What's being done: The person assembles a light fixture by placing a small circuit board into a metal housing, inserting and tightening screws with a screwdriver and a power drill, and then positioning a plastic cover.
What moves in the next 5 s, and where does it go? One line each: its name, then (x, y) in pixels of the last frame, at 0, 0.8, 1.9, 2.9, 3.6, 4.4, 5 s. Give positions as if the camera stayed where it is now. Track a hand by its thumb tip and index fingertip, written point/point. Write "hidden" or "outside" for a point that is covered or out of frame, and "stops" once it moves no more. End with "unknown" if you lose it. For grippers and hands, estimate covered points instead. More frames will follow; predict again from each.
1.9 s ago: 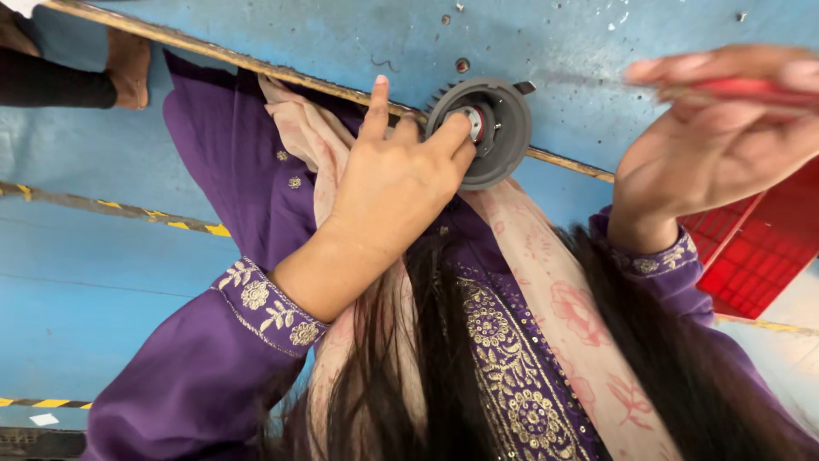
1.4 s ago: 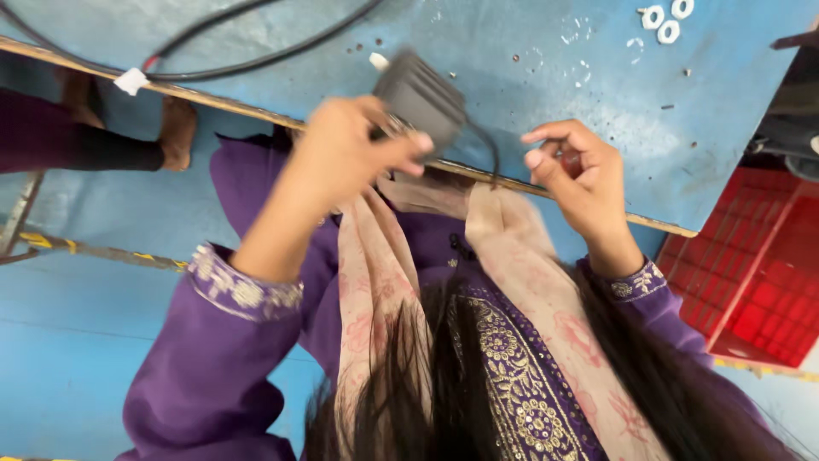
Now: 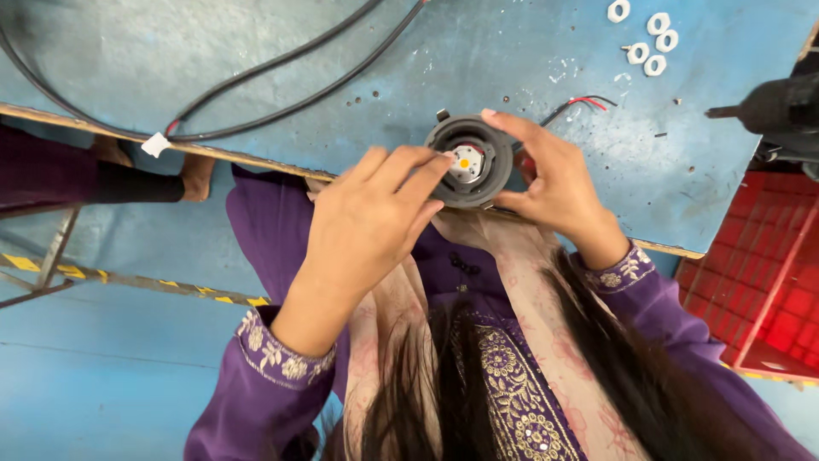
red-handled screwdriver: (527, 165) (529, 168) (523, 173) (569, 146) (634, 174) (615, 167) (558, 155)
left hand: (432, 211)/(442, 166) (442, 213)/(455, 187) (444, 203)/(455, 185) (444, 204)/(455, 178) (439, 198)/(445, 168) (442, 195)/(442, 180) (439, 201)/(446, 177)
right hand: (486, 193)/(492, 113) (488, 189)/(485, 128) (573, 200)/(569, 169) (651, 121)/(596, 134) (491, 220)/(478, 159) (486, 211)/(477, 165) (496, 218)/(502, 109)

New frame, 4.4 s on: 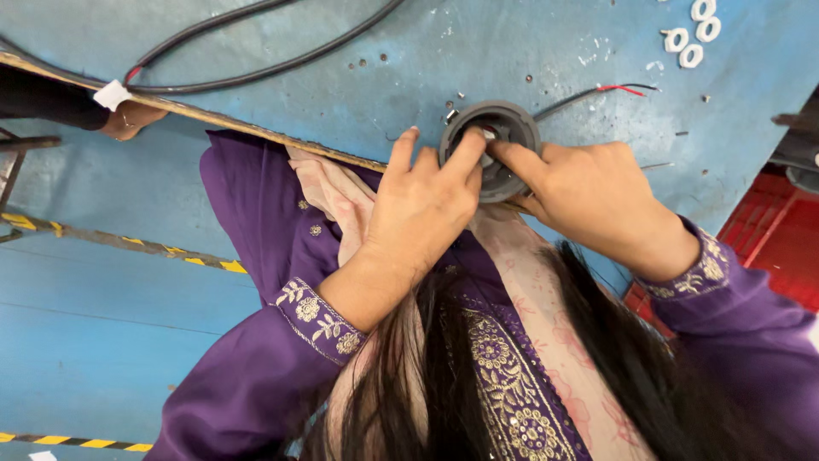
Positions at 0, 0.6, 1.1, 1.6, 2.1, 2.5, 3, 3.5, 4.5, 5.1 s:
red-handled screwdriver: (650, 165) (594, 146) (549, 163) (611, 78) (589, 71) (593, 82) stops
left hand: (460, 180)/(461, 164) (456, 187)/(466, 162) (460, 184)/(483, 148) (458, 180)/(473, 151) (457, 180)/(475, 151) (459, 199)/(467, 162) (450, 190)/(460, 158) (452, 181)/(456, 155) stops
right hand: (505, 200)/(500, 150) (520, 209)/(539, 92) (489, 186)/(510, 102) (601, 89)/(600, 39) (565, 90)/(578, 57) (502, 206)/(515, 134) (521, 193)/(495, 143) (522, 194)/(492, 145) (516, 193)/(490, 134) (528, 176)/(501, 140)

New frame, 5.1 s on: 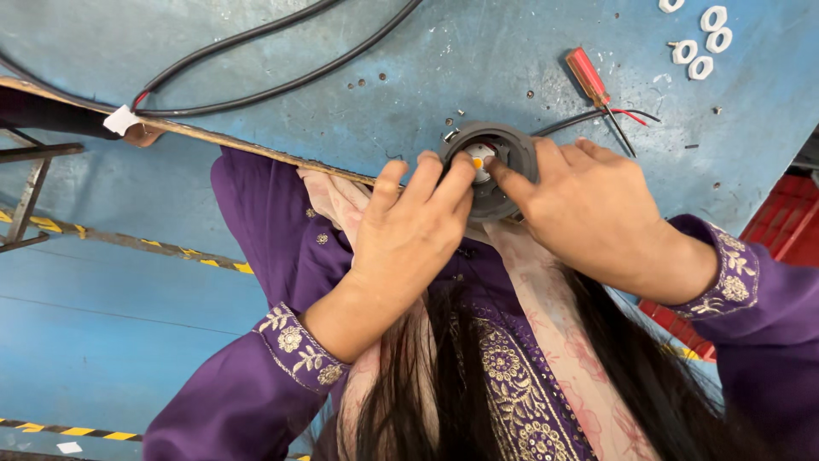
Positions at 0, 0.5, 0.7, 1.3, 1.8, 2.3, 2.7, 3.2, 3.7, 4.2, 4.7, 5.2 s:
left hand: (450, 196)/(450, 176) (454, 202)/(458, 192) (458, 204)/(459, 192) (450, 202)/(462, 169) (452, 200)/(459, 178) (449, 202)/(456, 187) (445, 201)/(452, 192) (444, 210)/(458, 188) (443, 203)/(454, 182) (441, 201)/(453, 181) (425, 216)/(431, 176) (364, 179)/(354, 194)
right hand: (526, 196)/(498, 159) (529, 201)/(500, 163) (526, 207)/(503, 168) (531, 191)/(493, 161) (528, 189)/(493, 165) (529, 186)/(495, 162) (530, 192)/(491, 167) (531, 195)/(494, 160) (530, 183)/(487, 158) (529, 183)/(490, 160) (508, 196)/(515, 127) (485, 181)/(509, 122)

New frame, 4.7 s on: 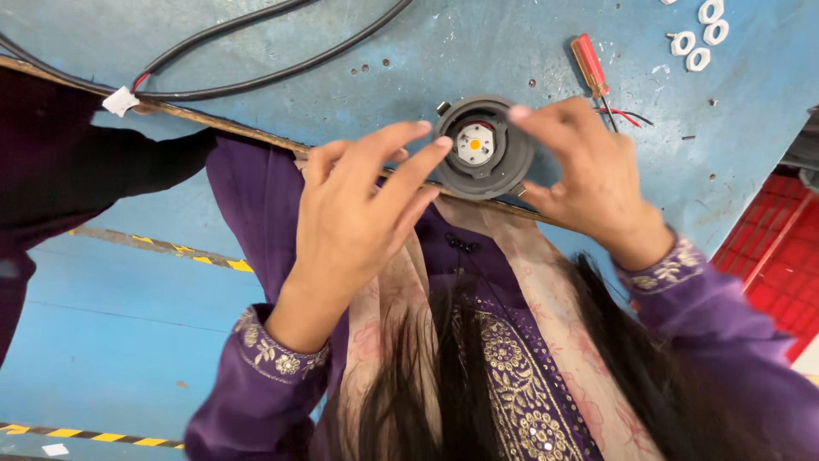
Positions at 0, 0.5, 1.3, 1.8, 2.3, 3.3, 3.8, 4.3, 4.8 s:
round gray metal light housing: (484, 147) (481, 146) (480, 132) (477, 139) (477, 139) (480, 126) (483, 126) (508, 41) (538, 99)
small white LED circuit board: (475, 143) (471, 141) (469, 132) (469, 139) (469, 139) (476, 133) (477, 128) (485, 137) (492, 146)
green electric screwdriver: outside outside outside outside outside (709, 40) (773, 118) outside outside
left hand: (428, 195)/(436, 152) (361, 170)/(351, 186) (356, 164)/(347, 183) (358, 169)/(347, 180) (483, 210)/(418, 109) (500, 165)/(451, 72) (501, 171)/(439, 73) (460, 8)/(543, 34) (547, 140)/(512, 57)
right hand: (507, 181)/(517, 107) (485, 167)/(510, 107) (472, 165)/(506, 100) (581, 176)/(701, 116) outside (725, 124)/outside outside outside outside

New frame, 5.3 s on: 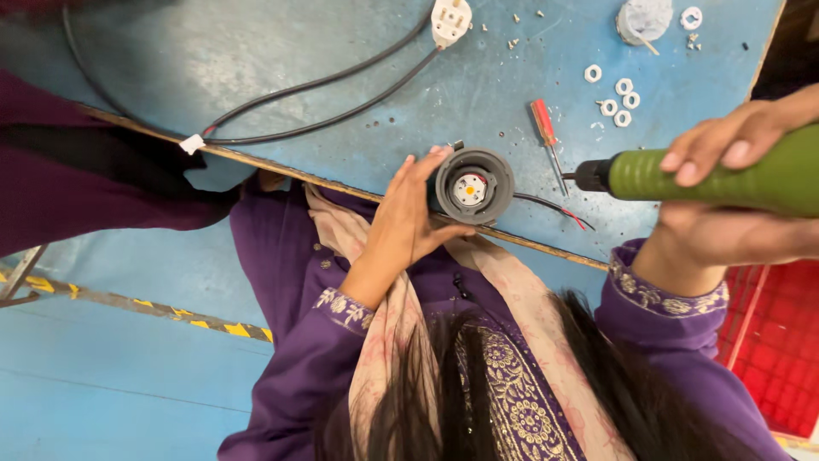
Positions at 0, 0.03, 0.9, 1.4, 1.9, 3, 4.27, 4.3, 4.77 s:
round gray metal light housing: (473, 186) (476, 186) (478, 200) (475, 198) (479, 204) (475, 197) (477, 204) stops
green electric screwdriver: (717, 174) (711, 177) (678, 194) (668, 193) (654, 190) (653, 198) (645, 199) stops
left hand: (472, 228)/(443, 154) (471, 231)/(442, 157) (453, 220)/(458, 209) (447, 222)/(460, 207) (449, 230)/(459, 215) (448, 226)/(457, 210) (446, 232)/(456, 218) stops
right hand: outside/(754, 150) outside/(754, 146) (806, 279)/(709, 184) (790, 274)/(709, 186) (769, 270)/(682, 183) (671, 228)/(690, 198) (709, 249)/(688, 196) (708, 248)/(688, 196) (736, 265)/(688, 200)

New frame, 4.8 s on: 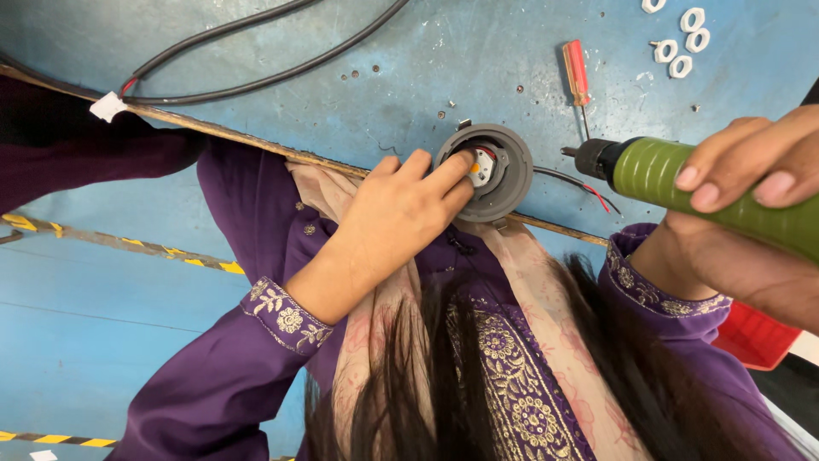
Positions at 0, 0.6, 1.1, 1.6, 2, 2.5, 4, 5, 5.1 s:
green electric screwdriver: (710, 187) (792, 168) hidden hidden hidden (762, 199) hidden hidden hidden
left hand: (444, 206)/(457, 190) (445, 204)/(456, 188) (445, 202)/(459, 188) (451, 209)/(461, 201) (439, 192)/(448, 177) (445, 199)/(455, 185) (449, 185)/(453, 157) (447, 188)/(449, 186) (450, 189)/(453, 185)
right hand: outside/(779, 191) (809, 267)/(810, 141) (471, 229)/(528, 153) (465, 200)/(522, 133) (472, 200)/(522, 138) (460, 203)/(516, 133) (490, 217)/(487, 161) (480, 215)/(484, 169) (480, 216)/(484, 171)

